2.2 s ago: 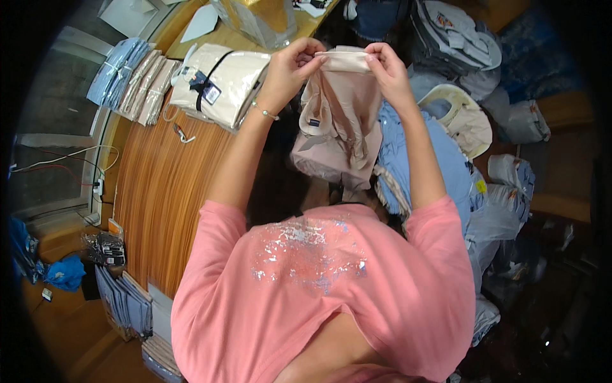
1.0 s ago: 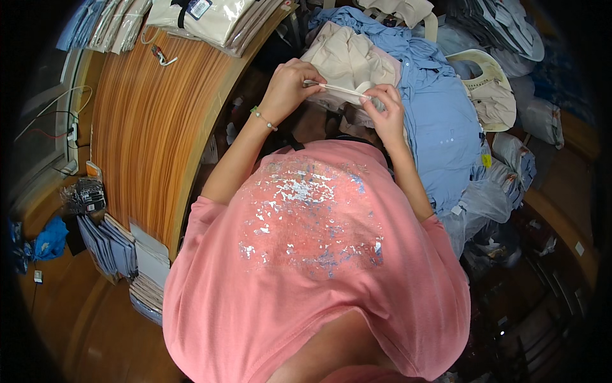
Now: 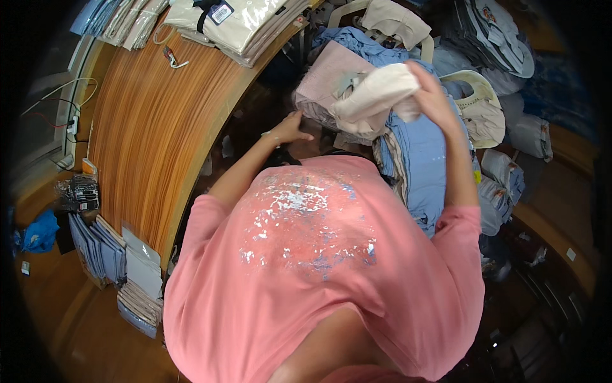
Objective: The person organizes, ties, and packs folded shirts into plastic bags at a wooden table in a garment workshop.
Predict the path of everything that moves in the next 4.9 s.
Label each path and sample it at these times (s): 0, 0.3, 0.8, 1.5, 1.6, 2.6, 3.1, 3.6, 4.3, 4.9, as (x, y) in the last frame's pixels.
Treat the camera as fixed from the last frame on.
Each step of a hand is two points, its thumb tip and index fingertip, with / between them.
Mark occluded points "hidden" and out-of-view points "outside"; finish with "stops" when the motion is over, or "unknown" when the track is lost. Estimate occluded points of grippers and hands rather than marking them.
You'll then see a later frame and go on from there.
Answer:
cream collared shirt: (371, 99) (438, 99) (440, 86) (345, 98) (343, 86) (145, 182) (119, 133) (117, 135) (122, 129) (122, 129)
left hand: (312, 135)/(304, 105) (364, 105)/(366, 80) outside (252, 132)/(255, 120) (230, 132)/(230, 121) (102, 281)/(95, 277) unknown
right hand: (404, 85)/(395, 68) (533, 120)/(533, 103) (574, 151)/(577, 144) (438, 105)/(436, 103) (449, 83)/(450, 80) outside unknown

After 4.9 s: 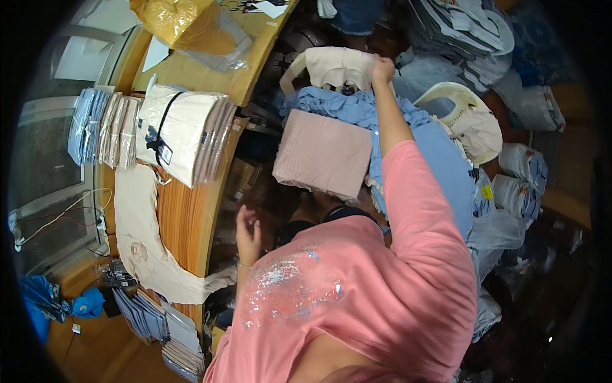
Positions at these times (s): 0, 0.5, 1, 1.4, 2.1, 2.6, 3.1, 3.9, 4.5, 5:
folded cream garment: (339, 67) (338, 68) (395, 55) (502, 67) (475, 114) (472, 121) stops
left hand: (256, 221)/(244, 205) (243, 239)/(237, 229) (243, 206)/(243, 200) (271, 189)/(273, 183) (279, 215)/(279, 210) (258, 228)/(255, 223) (257, 214)/(255, 209) (256, 215)/(254, 211) (219, 200)/(216, 190) (191, 222)/(177, 229)
right hand: (374, 59)/(379, 63) (363, 55)/(372, 70) (433, 44)/(425, 41) (527, 69)/(518, 63) (479, 138)/(486, 147) (365, 187)/(366, 184) (367, 195)/(369, 193) (358, 204)/(360, 203) (373, 198)/(375, 196) (390, 192)/(390, 191)

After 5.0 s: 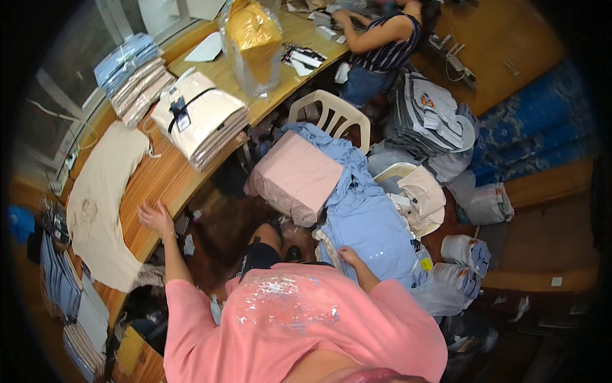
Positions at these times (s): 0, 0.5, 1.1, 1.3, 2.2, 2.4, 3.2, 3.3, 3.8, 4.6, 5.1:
cream collared shirt: (96, 206) (96, 206) (96, 206) (96, 206) (96, 206) (96, 206) (96, 206) (96, 206) (107, 209) (127, 227) (102, 242)
white plastic chair: (331, 115) (331, 115) (327, 119) (340, 118) (301, 137) (312, 135) (280, 146) stops
left hand: (160, 200)/(144, 199) (160, 202)/(151, 198) (159, 209)/(156, 203) (158, 207)/(155, 200) (161, 207)/(159, 201) (163, 208)/(160, 202) (157, 214)/(152, 209) (133, 238)/(129, 234) (110, 281)/(114, 285) (117, 299)/(120, 302) (87, 265)/(85, 265)
right hand: (339, 251)/(339, 251) (334, 253)/(333, 251) (350, 111)/(357, 101) (356, 107)/(366, 100) (334, 130)/(342, 127) (347, 133)/(350, 124) (196, 228)/(192, 227) (174, 182)/(174, 177) (163, 141)/(166, 126) (155, 195)/(149, 183) (117, 166)/(117, 158)

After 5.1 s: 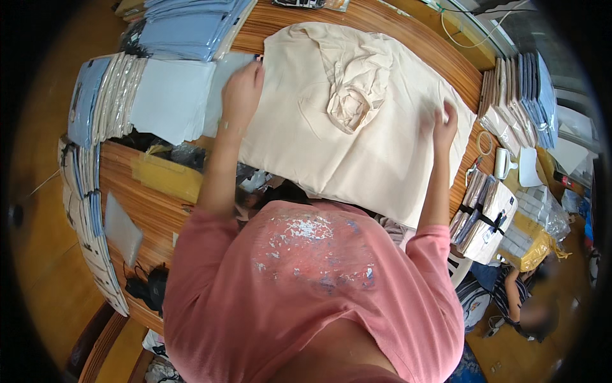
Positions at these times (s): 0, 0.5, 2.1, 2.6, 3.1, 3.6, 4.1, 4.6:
cardboard folding sheet: hidden hidden hidden (165, 105) (131, 151) (178, 103) (204, 93) (339, 110)
clear plastic bag: (222, 91) (222, 91) (222, 91) (222, 91) hidden hidden hidden (208, 91)
left hand: (266, 71)/(260, 63) (286, 20)/(281, 21) (251, 94)/(245, 73) (162, 149)/(164, 136) (221, 94)/(210, 88) (278, 97)/(270, 80) (286, 95)/(286, 85) (236, 89)/(230, 76)
right hand: (439, 106)/(447, 100) (410, 62)/(409, 65) (439, 180)/(458, 174) (313, 139)/(308, 124) (328, 58)/(324, 52) (200, 131)/(181, 104) (219, 85)/(224, 61) (381, 100)/(383, 82)

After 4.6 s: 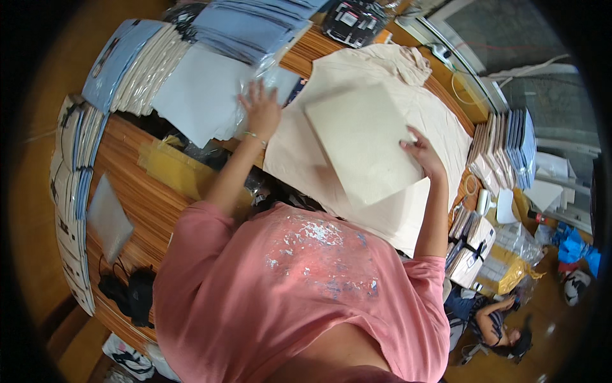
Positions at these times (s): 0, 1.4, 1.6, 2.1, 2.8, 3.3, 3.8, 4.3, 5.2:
cream collared shirt: (373, 148) (373, 148) (373, 148) (373, 148) (380, 163) (393, 140) (405, 149) (397, 149) (368, 149)
cardboard folding sheet: (365, 144) (340, 120) (339, 121) (320, 124) stops
left hand: (276, 102)/(274, 88) (319, 146)/(325, 128) (317, 148)/(324, 129) (313, 165)/(313, 151) (282, 182)/(290, 187) (369, 116)/(363, 100) (374, 125)/(378, 119) (365, 131)/(375, 127) (315, 133)/(308, 116)
right hand: (403, 141)/(404, 126) (379, 127)/(386, 114) (377, 129)/(380, 118) (390, 160)/(393, 154) (409, 259)/(407, 259) (458, 211)/(459, 209) (453, 191)/(454, 194) (426, 204)/(439, 195) (370, 63)/(371, 58)

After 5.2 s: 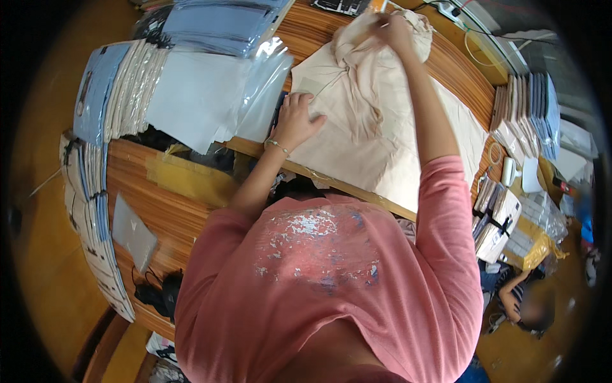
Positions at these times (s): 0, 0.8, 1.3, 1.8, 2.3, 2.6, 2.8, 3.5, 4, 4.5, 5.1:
cream collared shirt: (382, 124) (395, 143) (405, 147) (388, 131) (414, 155) (406, 165) (412, 168) (408, 171) (411, 174) (398, 167) (368, 164)
left hand: (322, 115)/(312, 97) (310, 124)/(317, 127) (258, 153)/(256, 145) (368, 44)/(356, 22) (339, 55)/(334, 48) (300, 139)/(294, 120) (356, 163)/(373, 146) (356, 164)/(362, 151) (359, 153)/(360, 146) (352, 167)/(357, 161) (317, 94)/(323, 87)
right hand: (373, 30)/(373, 23) (433, 192)/(435, 188) (430, 193)/(430, 186) (467, 124)/(471, 120) (484, 182)/(485, 177) (450, 209)/(453, 203) (449, 204)/(451, 199) (447, 206)/(450, 200) (468, 211)/(473, 204) (452, 223)/(452, 217) (348, 137)/(343, 126)

